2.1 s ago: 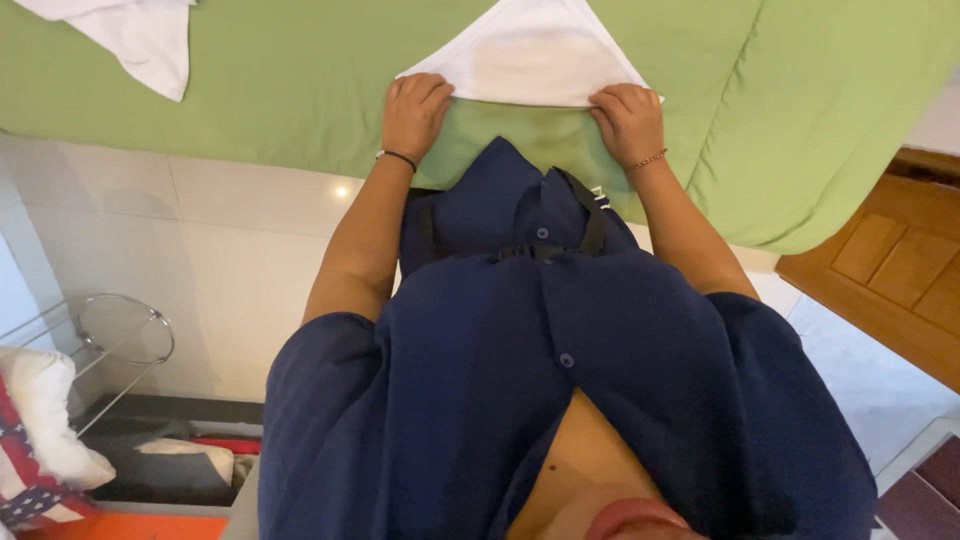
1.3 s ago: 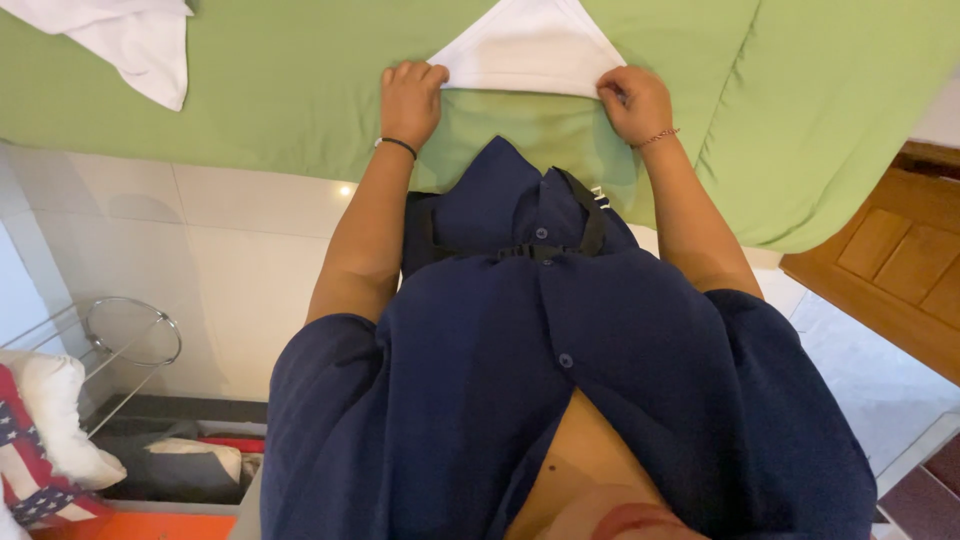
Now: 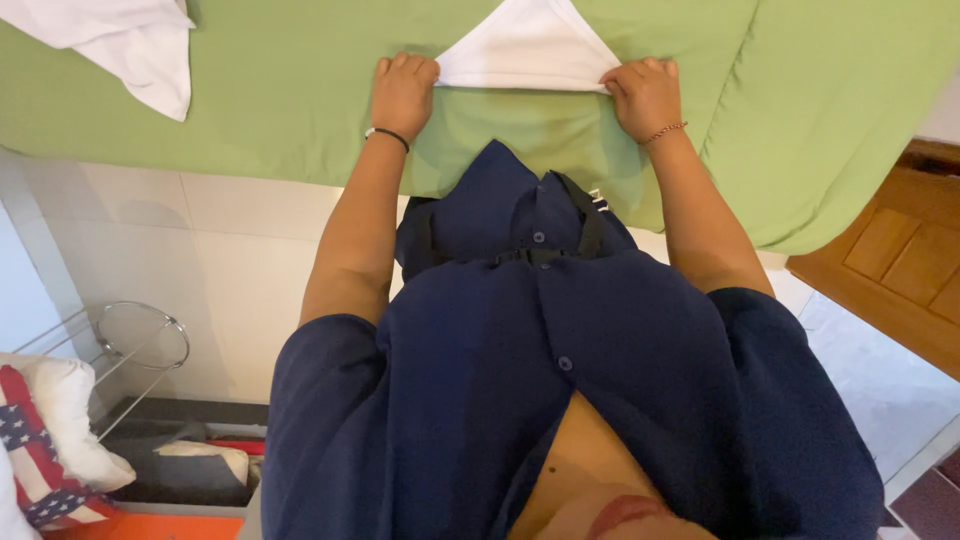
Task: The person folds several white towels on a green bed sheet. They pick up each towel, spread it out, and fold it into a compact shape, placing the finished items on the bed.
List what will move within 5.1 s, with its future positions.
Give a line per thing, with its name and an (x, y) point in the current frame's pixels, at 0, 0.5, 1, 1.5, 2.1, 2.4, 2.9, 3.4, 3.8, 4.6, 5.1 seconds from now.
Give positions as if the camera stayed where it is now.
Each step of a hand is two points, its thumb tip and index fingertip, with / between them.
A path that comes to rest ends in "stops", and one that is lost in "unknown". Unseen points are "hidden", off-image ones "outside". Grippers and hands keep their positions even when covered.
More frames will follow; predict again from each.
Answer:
white hand towel: (530, 51) (528, 49) (526, 48) (524, 50) (531, 47) (531, 49) (533, 47) (538, 48) stops
left hand: (427, 77)/(433, 77) (425, 70)/(431, 70) (430, 92)/(432, 81) (420, 72)/(422, 72) (441, 87)/(448, 71) (452, 75)/(447, 72) (448, 74)/(456, 70) (476, 76)/(470, 62) (478, 63)/(482, 50) (503, 42)/(500, 33) (509, 61)/(507, 42)
right hand: (609, 82)/(607, 88) (611, 80)/(608, 80) (614, 88)/(608, 83) (610, 75)/(614, 79) (607, 81)/(602, 76) (589, 81)/(598, 78) (598, 74)/(592, 74) (578, 80)/(591, 73) (587, 67)/(584, 61) (582, 52)/(590, 44) (569, 62)/(576, 52)

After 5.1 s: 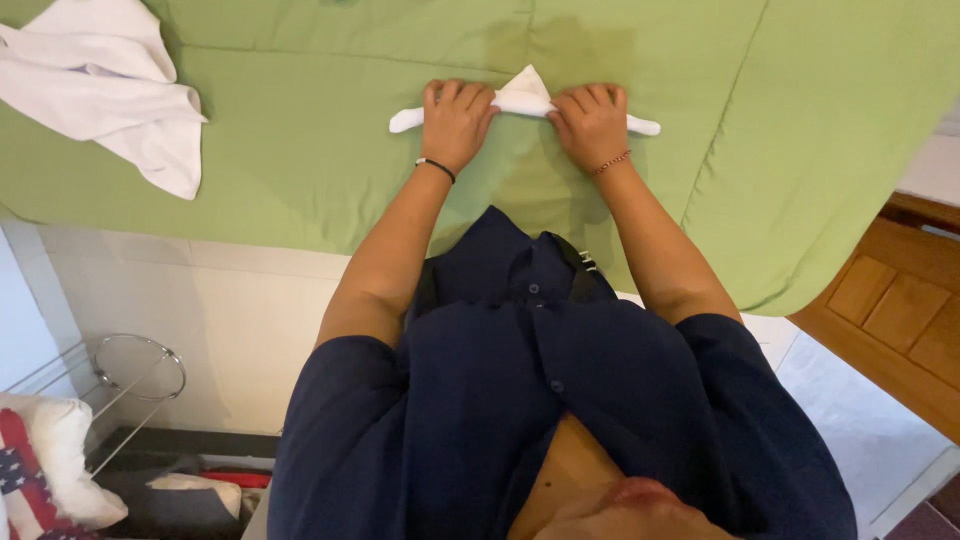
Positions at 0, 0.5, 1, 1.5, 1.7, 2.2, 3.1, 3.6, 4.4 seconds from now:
left hand: (494, 112)/(492, 96) (499, 86)/(494, 81) (512, 90)/(498, 82) (511, 75)/(494, 75) (510, 73)/(491, 74) (499, 87)/(473, 84) (491, 133)/(480, 124) (508, 132)/(487, 115) (504, 125)/(499, 123)
right hand: (549, 112)/(556, 104) (553, 110)/(559, 98) (543, 94)/(557, 94) (539, 84)/(551, 98) (542, 86)/(552, 95) (569, 148)/(549, 129) (538, 156)/(527, 150) (516, 166)/(515, 142) (512, 160)/(522, 143)

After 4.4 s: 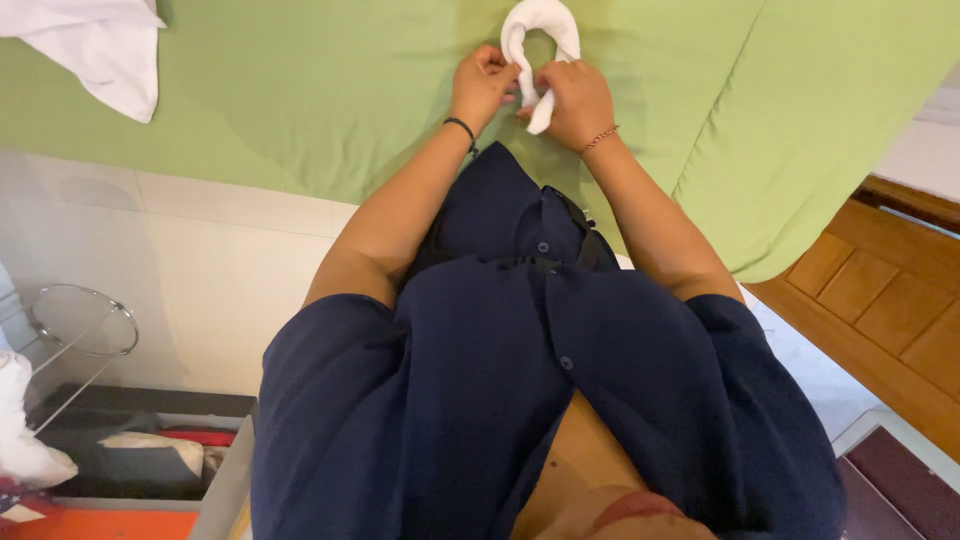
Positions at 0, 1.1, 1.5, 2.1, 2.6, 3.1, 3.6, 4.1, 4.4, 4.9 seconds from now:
white hand towel: (540, 51) (536, 46) (537, 40) (542, 39) (540, 35) (540, 25) (537, 25) (541, 25) (543, 41) (536, 50)
left hand: (518, 66)/(512, 63) (516, 71)/(512, 67) (519, 65)/(522, 69) (515, 83)/(523, 76) (516, 76)/(507, 82) (519, 79)/(515, 83) (511, 44)/(501, 53) (520, 44)/(509, 50) (523, 39)/(497, 30) (527, 43)/(513, 4)
right hand: (527, 103)/(541, 85) (535, 110)/(519, 90) (528, 93)/(523, 81) (527, 77)/(535, 62) (529, 73)/(542, 62) (524, 49)/(539, 50) (518, 64)/(533, 58) (523, 72)/(525, 55) (576, 47)/(585, 18) (545, 69)/(556, 29)

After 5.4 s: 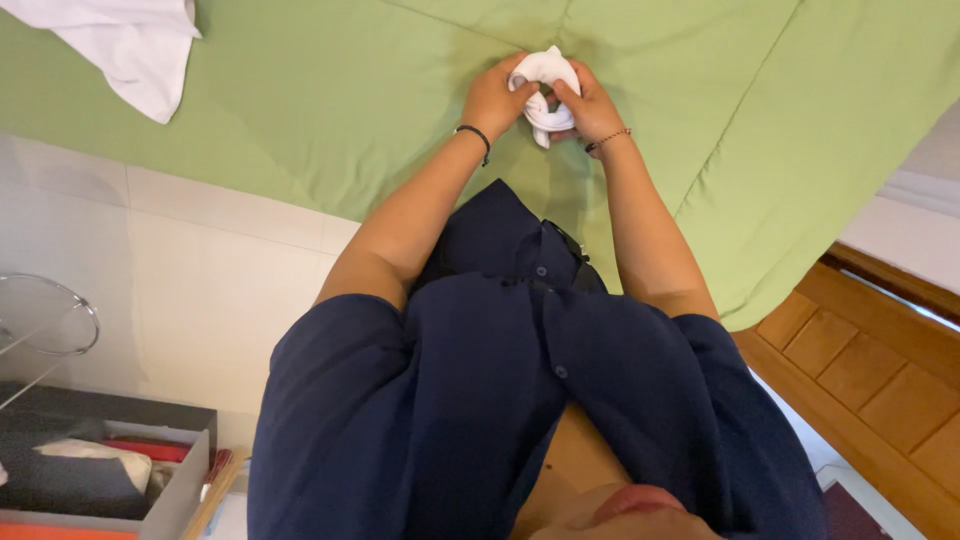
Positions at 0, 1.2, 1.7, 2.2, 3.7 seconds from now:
white hand towel: (545, 91) (439, 36) (455, 38) (461, 27) (490, 55)
white hand towel: (132, 48) (132, 48) (132, 48) (132, 48) (205, 35)
left hand: (536, 85)/(527, 55) (429, 28)/outside (446, 35)/(429, 5) (443, 25)/outside (265, 21)/outside
right hand: (556, 82)/(555, 64) (445, 17)/(445, 4) (485, 43)/(490, 14) (488, 39)/outside (579, 226)/(585, 210)

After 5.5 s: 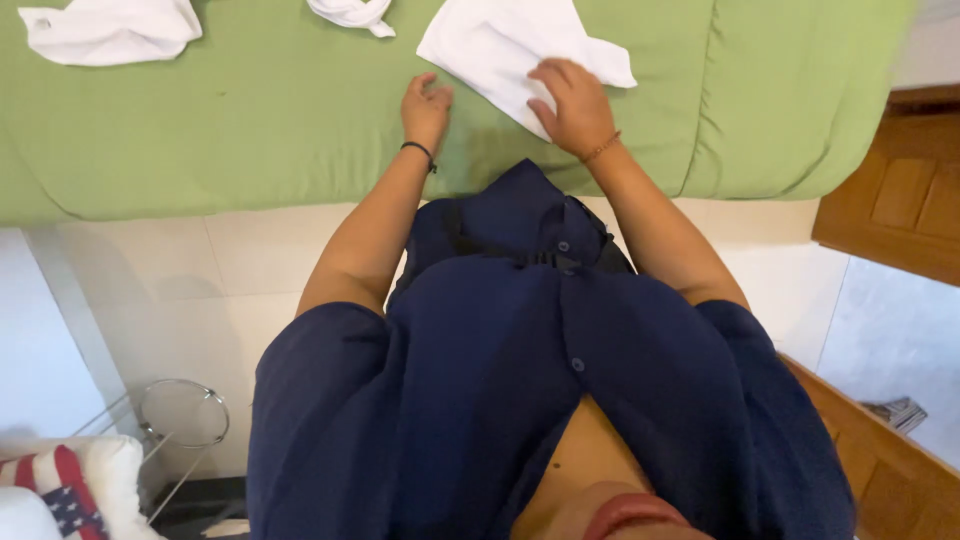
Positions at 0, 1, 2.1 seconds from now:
white hand towel: (513, 54) hidden (539, 128)

